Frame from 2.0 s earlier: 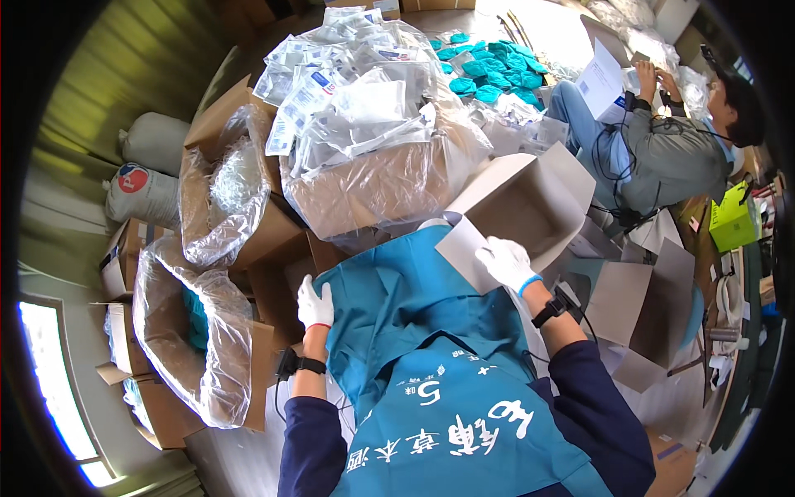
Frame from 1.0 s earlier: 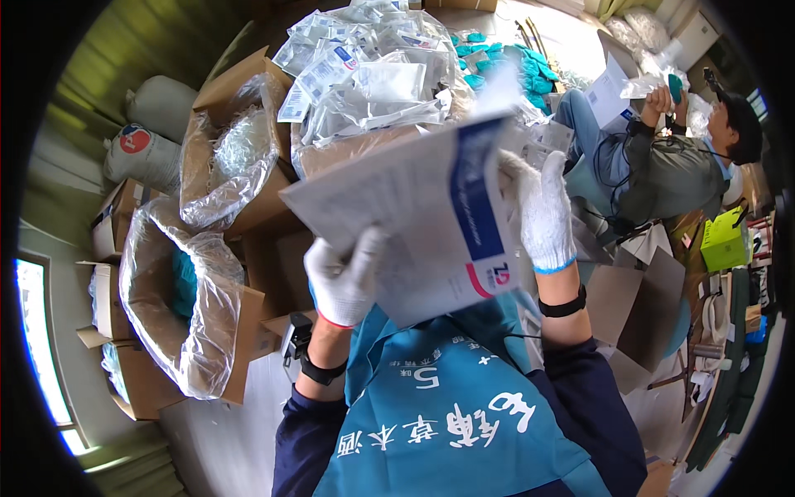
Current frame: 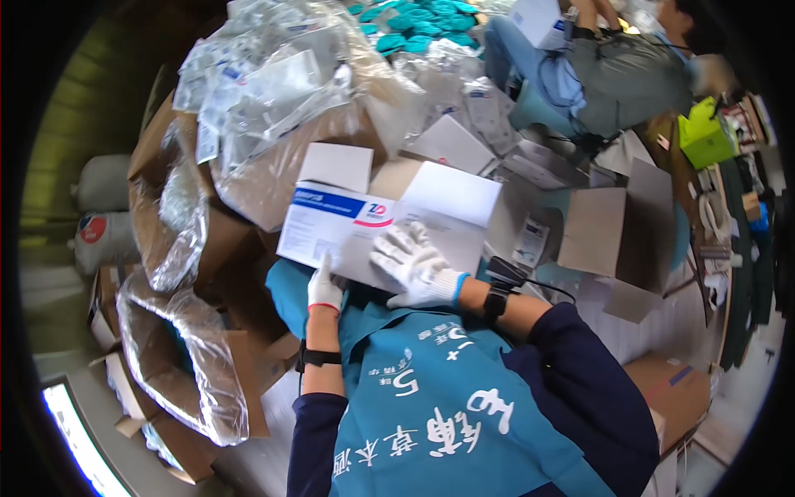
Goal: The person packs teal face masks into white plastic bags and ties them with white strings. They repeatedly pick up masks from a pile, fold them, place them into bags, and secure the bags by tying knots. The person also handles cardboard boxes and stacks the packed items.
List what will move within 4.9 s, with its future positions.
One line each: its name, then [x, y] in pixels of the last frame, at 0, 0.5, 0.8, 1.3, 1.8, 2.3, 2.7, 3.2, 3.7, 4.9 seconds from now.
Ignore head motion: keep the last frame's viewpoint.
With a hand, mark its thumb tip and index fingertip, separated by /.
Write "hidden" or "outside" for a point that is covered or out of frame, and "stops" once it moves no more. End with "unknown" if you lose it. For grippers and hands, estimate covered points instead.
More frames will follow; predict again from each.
empty white cardboard box: [385, 224] [420, 187] [713, 189] [666, 235] [664, 224] stops
white box of packaged masks: [450, 147] [450, 147] [450, 147] [450, 147] [450, 147] [450, 147] [450, 147] [441, 142] [436, 137] [434, 130]
left hand: [319, 256]/[330, 257] [394, 248]/[397, 233] [402, 253]/[411, 251] [381, 269]/[388, 269] [385, 270]/[391, 271] [372, 279]/[379, 279] [363, 284]/[371, 284] [386, 264]/[392, 264] [437, 220]/[452, 187] [432, 179]/[435, 177]
right hand: [394, 302]/[376, 253] [481, 233]/[469, 204] [736, 270]/[751, 245] [641, 253]/[672, 237] [633, 238]/[658, 223] [485, 188]/[483, 182] [472, 188]/[478, 180] [468, 183]/[471, 170] [474, 184]/[468, 170] [467, 176]/[466, 174]

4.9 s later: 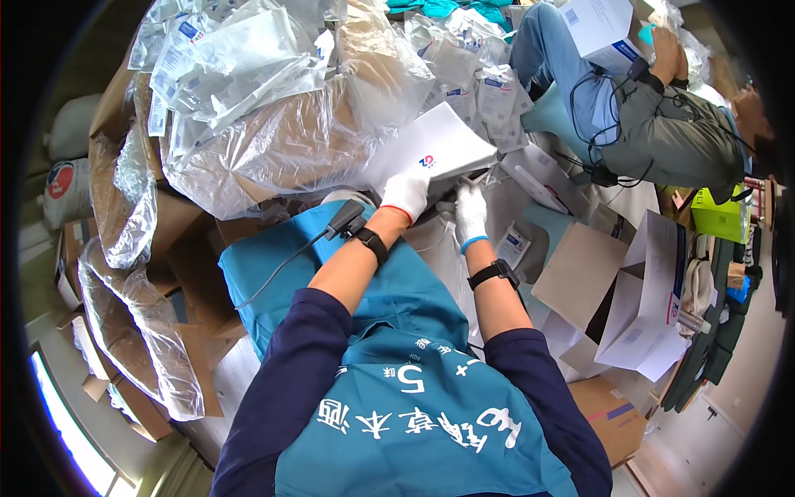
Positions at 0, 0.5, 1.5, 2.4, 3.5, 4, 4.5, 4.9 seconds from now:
white box of packaged masks: [432, 168] [424, 159] [482, 182] [296, 370] [343, 420] [350, 431] [313, 448] [320, 420]
left hand: [417, 185]/[420, 181] [367, 132]/[356, 109] [428, 144]/[428, 132] [152, 249]/[163, 226] [343, 234]/[340, 223] [363, 328]/[349, 280] [200, 334]/[191, 297] [244, 294]/[241, 276]
right hand: [458, 185]/[457, 179] [450, 191]/[463, 166] [571, 150]/[579, 144] [425, 242]/[439, 228] [446, 266]/[452, 227] [408, 237]/[418, 230] [413, 236]/[427, 227] [419, 233]/[429, 226]

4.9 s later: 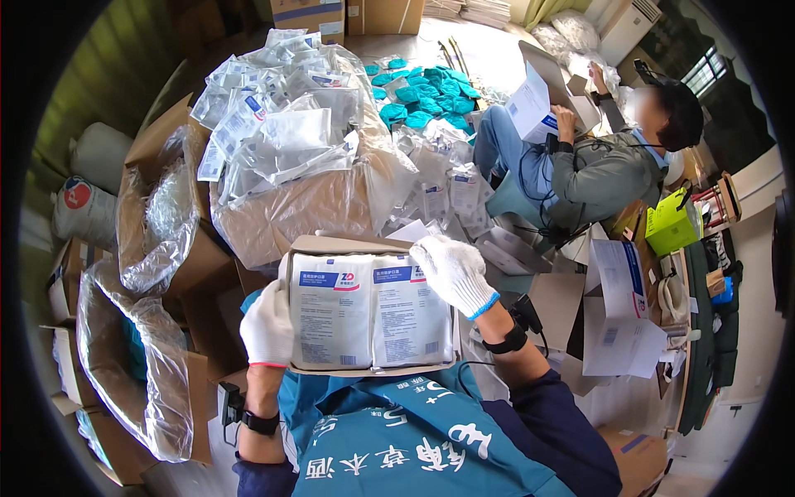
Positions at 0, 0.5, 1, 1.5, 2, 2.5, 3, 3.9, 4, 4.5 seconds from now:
white box of packaged masks: [370, 311] [369, 317] [378, 321] [452, 252] [449, 252] [432, 248] stops
white plastic mask pouch: [332, 312] [332, 312] [332, 312] [332, 312] [332, 312] [332, 312] [405, 242] [297, 337] [298, 341] [357, 351]
teal face mask: hidden hidden hidden hidden hidden hidden hidden [364, 312] [361, 320] [348, 325]
left hand: [285, 295]/[283, 284] [296, 275]/[294, 257] [287, 300]/[297, 281] [354, 223]/[368, 207] [405, 242]/[404, 232] [402, 268]/[399, 247] [401, 258]/[396, 243] [365, 279]/[368, 275] [364, 287]/[368, 283] [359, 355]/[356, 353]
right hand: [418, 252]/[424, 254] [420, 254]/[428, 256] [448, 280]/[451, 253] [521, 288]/[523, 286] [509, 268]/[512, 270] [475, 275]/[485, 262] [436, 262]/[442, 254] [377, 268]/[380, 259] [372, 275]/[374, 270] [354, 257]/[358, 265]

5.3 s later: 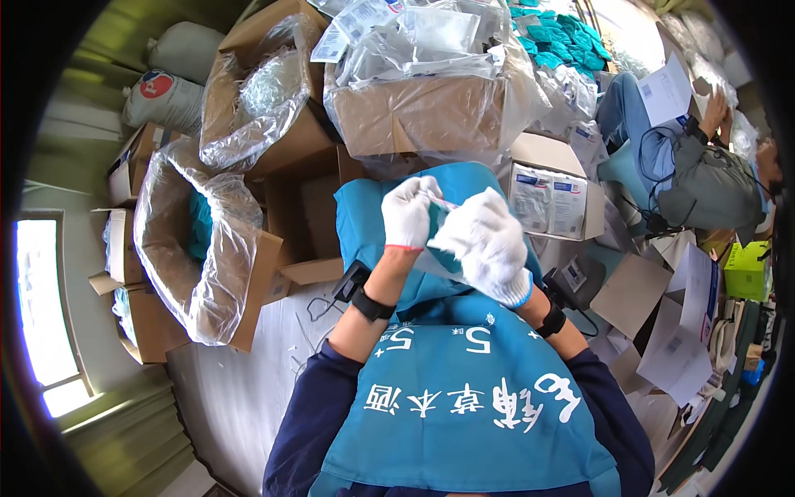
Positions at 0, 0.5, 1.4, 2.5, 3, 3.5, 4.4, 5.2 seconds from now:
white plastic mask pouch: [439, 239] [422, 230] [429, 162] hidden hidden hidden hidden hidden
teal face mask: [441, 236] [430, 215] [531, 176] [468, 177] [485, 179] [484, 217] [421, 164] [437, 213]
white elastic mask straps: hidden hidden hidden [455, 204] [453, 227] [452, 246] [425, 221] hidden
left hand: [427, 179]/[436, 192] [393, 168]/[408, 183] [402, 137]/[409, 142] [407, 154]/[431, 153] [462, 185]/[463, 180] [395, 145]/[390, 141] [416, 179]/[425, 194] [410, 183]/[406, 180]
right hand: [449, 248]/[447, 239] [457, 243]/[464, 228] [556, 189]/[551, 185] [501, 192]/[503, 181] [466, 197]/[465, 182] [466, 241]/[465, 241] [446, 228]/[450, 207] [423, 240]/[423, 233]

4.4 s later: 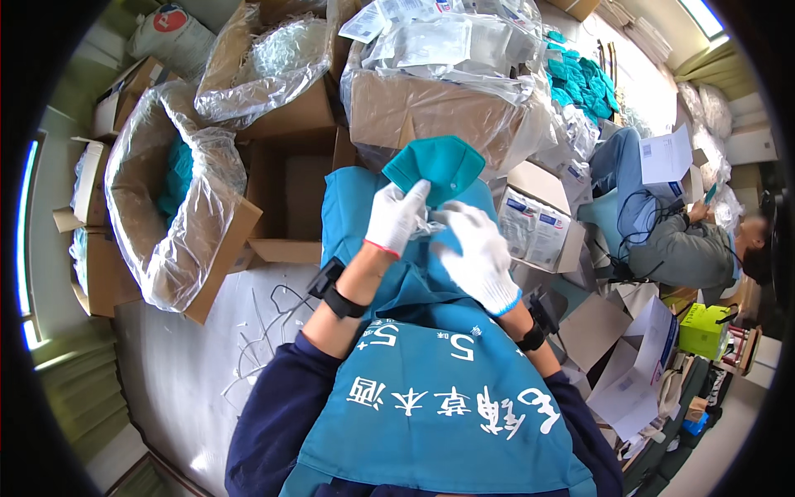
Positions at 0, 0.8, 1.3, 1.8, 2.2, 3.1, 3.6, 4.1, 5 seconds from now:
teal face mask: [435, 169] [441, 222] [284, 49] hidden hidden hidden hidden hidden hidden
white elastic mask straps: [425, 226] hidden hidden [369, 234] [372, 227] [362, 244] [392, 213] [273, 217] hidden
left hand: [427, 182]/[431, 199] [408, 182]/[404, 178] [403, 207]/[406, 213] [337, 188]/[355, 203] [324, 187]/[339, 198] [419, 256]/[410, 249] [401, 202]/[392, 220] [266, 214]/[271, 227] [253, 49]/[232, 24]
right hand: [444, 238]/[453, 218] [421, 245]/[423, 238] [238, 150]/[231, 108] [400, 205]/[372, 231] [396, 230]/[387, 249] [413, 256]/[410, 254] [396, 228]/[393, 249] [384, 263]/[384, 275] [446, 244]/[437, 251]

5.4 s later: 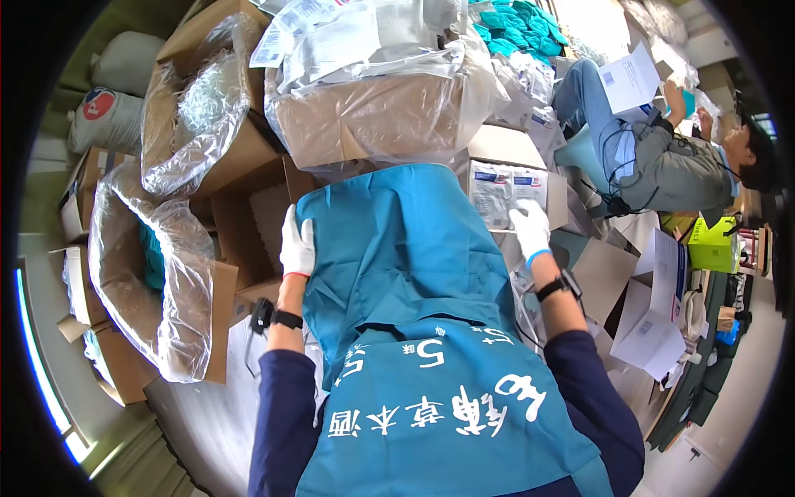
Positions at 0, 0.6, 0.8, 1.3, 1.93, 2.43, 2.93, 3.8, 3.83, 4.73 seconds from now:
white plastic mask pouch: [528, 195] [506, 180] [491, 185] [430, 268] [458, 287] [430, 310] [422, 304] [403, 280] [397, 268] outside
teal face mask: hidden hidden hidden hidden [475, 296] [460, 306] [461, 285] [388, 297] [383, 288] [278, 252]
left hand: [306, 216]/[292, 203] [333, 207]/[313, 185] [430, 196]/[410, 168] [430, 248]/[426, 242] [482, 338]/[473, 334] [387, 241]/[369, 229] [251, 224]/[239, 220] [376, 309]/[375, 292] [375, 305]/[373, 289] [251, 258]/[263, 242]
right hand: [512, 211]/[517, 205] [533, 177]/[534, 173] [530, 186]/[525, 180] [437, 237]/[435, 231] [420, 224]/[429, 233] [431, 272]/[437, 288] [428, 246]/[427, 261] [411, 222]/[407, 233] [410, 222]/[403, 231] [478, 46]/[484, 31]

